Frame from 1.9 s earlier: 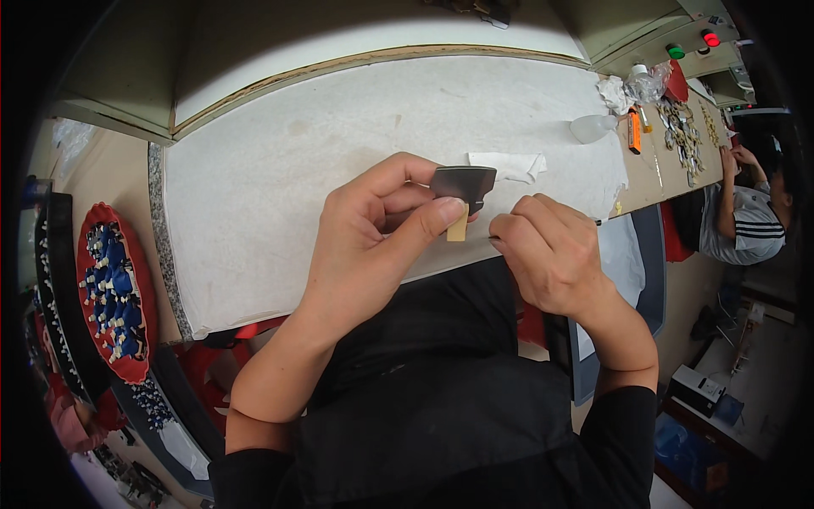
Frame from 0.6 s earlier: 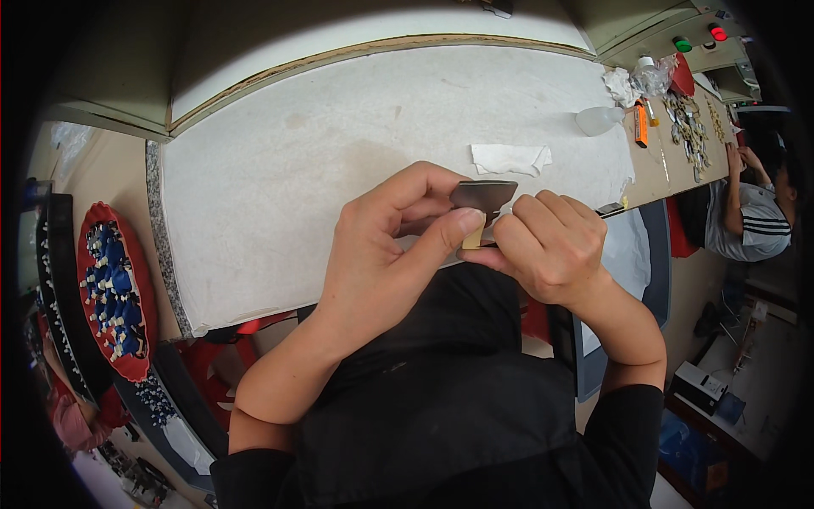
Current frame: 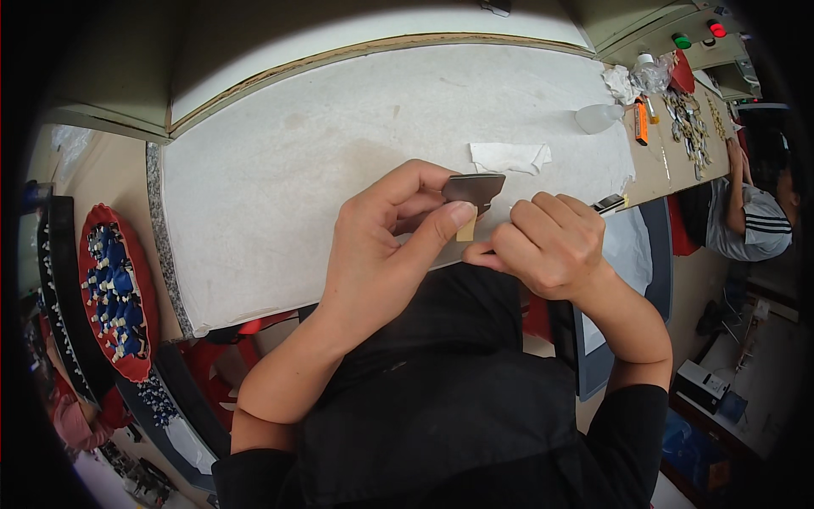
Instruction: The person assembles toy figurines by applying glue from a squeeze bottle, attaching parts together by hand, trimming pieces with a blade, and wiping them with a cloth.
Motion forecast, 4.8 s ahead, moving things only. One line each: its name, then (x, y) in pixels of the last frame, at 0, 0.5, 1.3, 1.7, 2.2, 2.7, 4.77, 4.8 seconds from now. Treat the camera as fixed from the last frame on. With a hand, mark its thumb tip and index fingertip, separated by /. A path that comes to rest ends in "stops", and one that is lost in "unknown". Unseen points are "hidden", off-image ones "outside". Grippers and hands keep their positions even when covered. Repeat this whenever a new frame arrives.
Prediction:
dark toy part with tan tab: (473, 195) (440, 168) (454, 151) (476, 157) (582, 122) (700, 168) hidden hidden
slim metal craft knife: (603, 206) (603, 179) (569, 145) stops
left hand: (461, 206)/(459, 197) (437, 179)/(438, 162) (452, 176)/(445, 146) (389, 202)/(387, 156) (261, 130)/(322, 175) (377, 188)/(375, 165) outside (454, 1)/outside
right hand: (472, 241)/(521, 245) (550, 133)/(549, 115) (464, 161)/(468, 154) (490, 166)/(497, 161) (601, 134)/(590, 126) (698, 180)/(703, 164) (460, 8)/outside outside

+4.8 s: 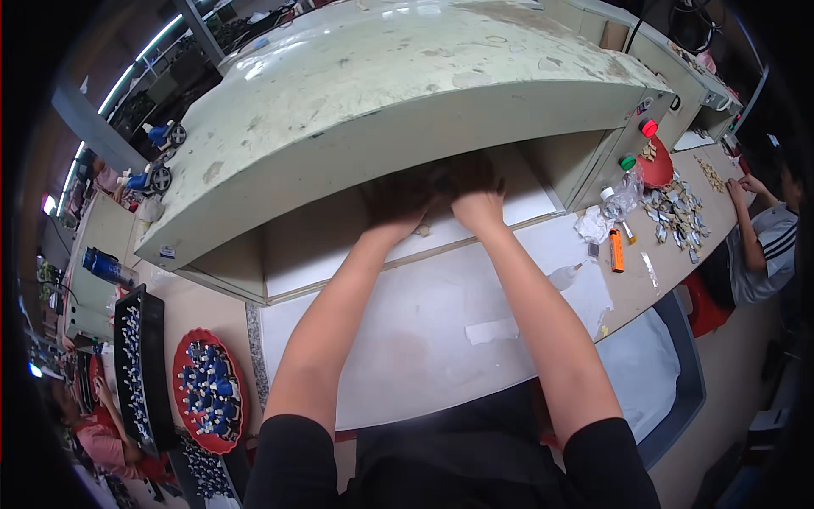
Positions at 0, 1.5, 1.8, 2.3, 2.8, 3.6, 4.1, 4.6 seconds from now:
red scalloped plate: (209, 394) (209, 394) (221, 378) (257, 402) (315, 397) (326, 265) (327, 291) (339, 313)
pile of blue wheelchair figurines: (209, 388) (209, 388) (225, 372) (257, 391) (308, 372) hidden hidden hidden
left hand: (446, 204)/(434, 166) (240, 396)/(201, 376) (209, 432)/(206, 422) (224, 466)/(210, 436) (238, 439)/(225, 402) (267, 308)/(233, 291) (275, 358)/(214, 326) (293, 399)/(208, 344)
right hand: (448, 196)/(460, 170) (591, 233)/(593, 220) (593, 229)/(604, 214) (315, 412)/(294, 358) (408, 362)/(376, 341) (428, 281)/(416, 256) (413, 334)/(418, 289) (411, 364)/(417, 320)

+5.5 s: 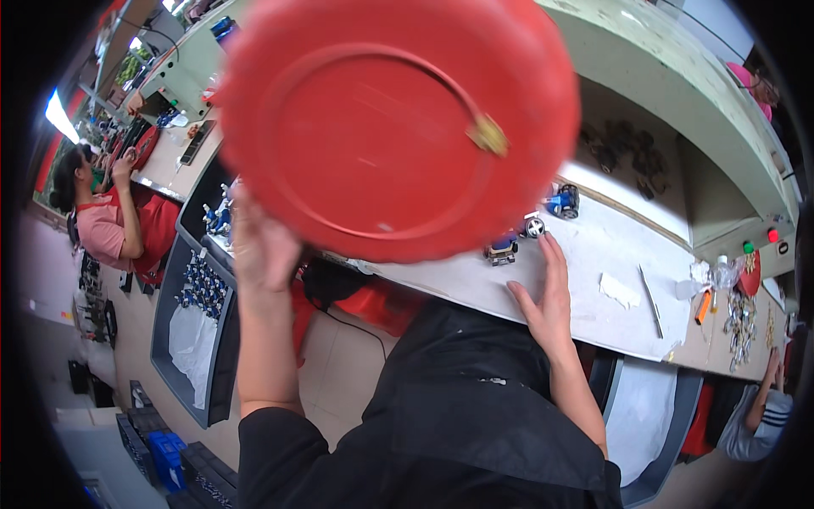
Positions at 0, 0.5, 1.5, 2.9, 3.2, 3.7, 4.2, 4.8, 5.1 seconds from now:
red scalloped plate: (397, 125) (170, 78) (211, 136) stops
dark gray tray of figurines: (214, 216) (214, 216) (297, 172) (304, 149) (305, 140) stops
blue-suited wheelchair figurine: (501, 248) (517, 261) (528, 260) (528, 262) (524, 260) (555, 291) (561, 295) stops
left hand: (225, 195)/(256, 160) (161, 122)/(141, 125) (198, 250)/(185, 261) (249, 217)/(236, 208) (200, 260)/(154, 269) (550, 327)/(551, 260) (560, 331)/(556, 260) stops
right hand: (515, 285)/(543, 238) (515, 271)/(521, 255) (527, 269)/(533, 252) (529, 271)/(537, 255) (519, 274)/(530, 256) (558, 295)/(559, 284) (563, 297)/(566, 284) (571, 295)/(576, 282) (594, 303)/(606, 285)

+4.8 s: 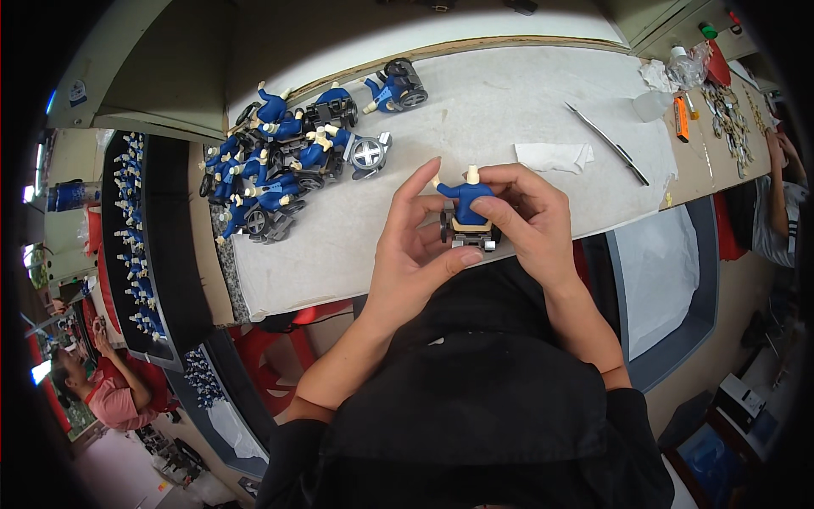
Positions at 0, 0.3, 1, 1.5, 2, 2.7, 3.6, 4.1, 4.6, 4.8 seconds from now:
blue-suited wheelchair figurine: (469, 211) (468, 213) (448, 204) (452, 203) (450, 206) (450, 206) (458, 221) (451, 218) (458, 209) (452, 183)
left hand: (482, 257)/(435, 164) (480, 259)/(427, 171) (464, 251)/(403, 165) (451, 245)/(401, 164) (451, 246)/(400, 162) (455, 247)/(409, 165) (446, 241)/(412, 173) (440, 233)/(416, 157) (448, 222)/(429, 157) (447, 201)/(417, 152)
right hand: (474, 205)/(473, 179) (518, 194)/(521, 160) (469, 248)/(480, 182) (468, 247)/(477, 179) (472, 248)/(476, 178) (470, 249)/(481, 174) (473, 246)/(484, 194) (467, 256)/(487, 191) (474, 244)/(488, 190) (541, 203)/(557, 162)

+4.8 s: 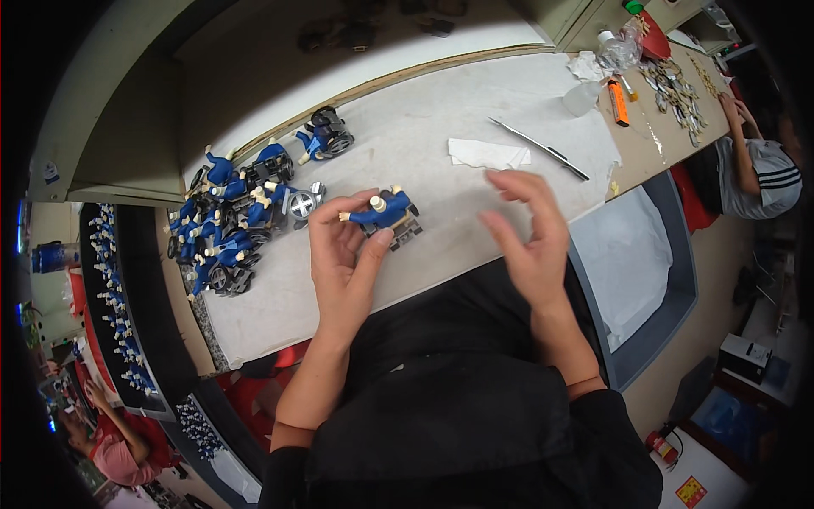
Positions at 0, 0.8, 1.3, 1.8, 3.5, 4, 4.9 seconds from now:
translucent glue squeeze bottle: (582, 97) (582, 97) (583, 179) (540, 242) (471, 255) (470, 256) (477, 254)
left hand: (387, 234)/(354, 191) (383, 247)/(347, 188) (405, 250)/(361, 173) (399, 235)/(365, 188) (400, 239)/(369, 192) unknown
right hand: (480, 221)/(489, 178) (605, 115)/(613, 110) (584, 183)/(590, 154) (537, 248)/(556, 224) (448, 274)/(480, 243) (447, 273)/(480, 242) (455, 272)/(488, 242)

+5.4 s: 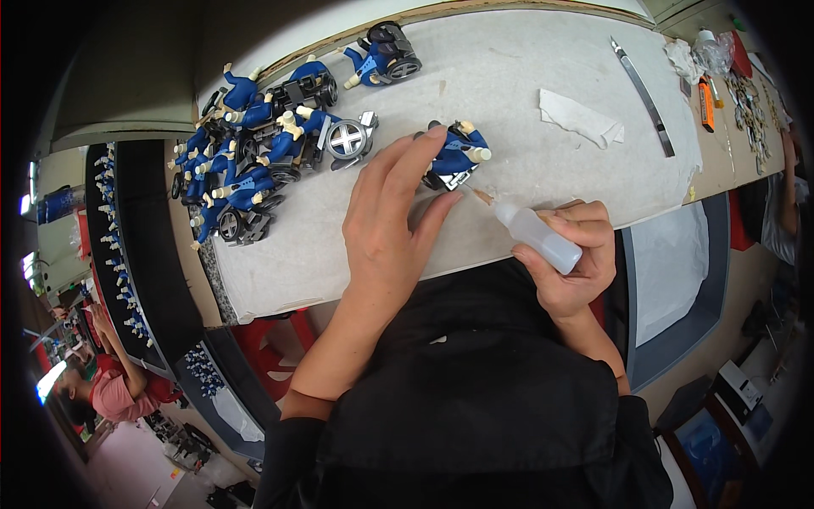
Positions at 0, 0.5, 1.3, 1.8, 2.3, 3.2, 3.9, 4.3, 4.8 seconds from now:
blue-suited wheelchair figurine: (453, 155) (453, 156) (450, 156) (449, 155) (447, 155) (444, 148) (448, 145) (485, 158) (457, 140)
translucent glue squeeze bottle: (538, 237) (538, 238) (537, 237) (540, 237) (541, 233) (648, 197) hidden hidden hidden
left hand: (453, 196)/(427, 135) (453, 196)/(428, 135) (450, 192)/(428, 133) (450, 192)/(428, 136) (449, 191)/(425, 136) (447, 187)/(419, 127) (445, 185)/(423, 112) (484, 192)/(481, 130) (450, 176)/(462, 122)
right hand: (502, 252)/(548, 224) (503, 252)/(548, 226) (504, 251)/(547, 225) (503, 250)/(549, 224) (503, 247)/(549, 221) (615, 202)/(659, 196) (553, 6)/outside outside (581, 103)/(581, 81)

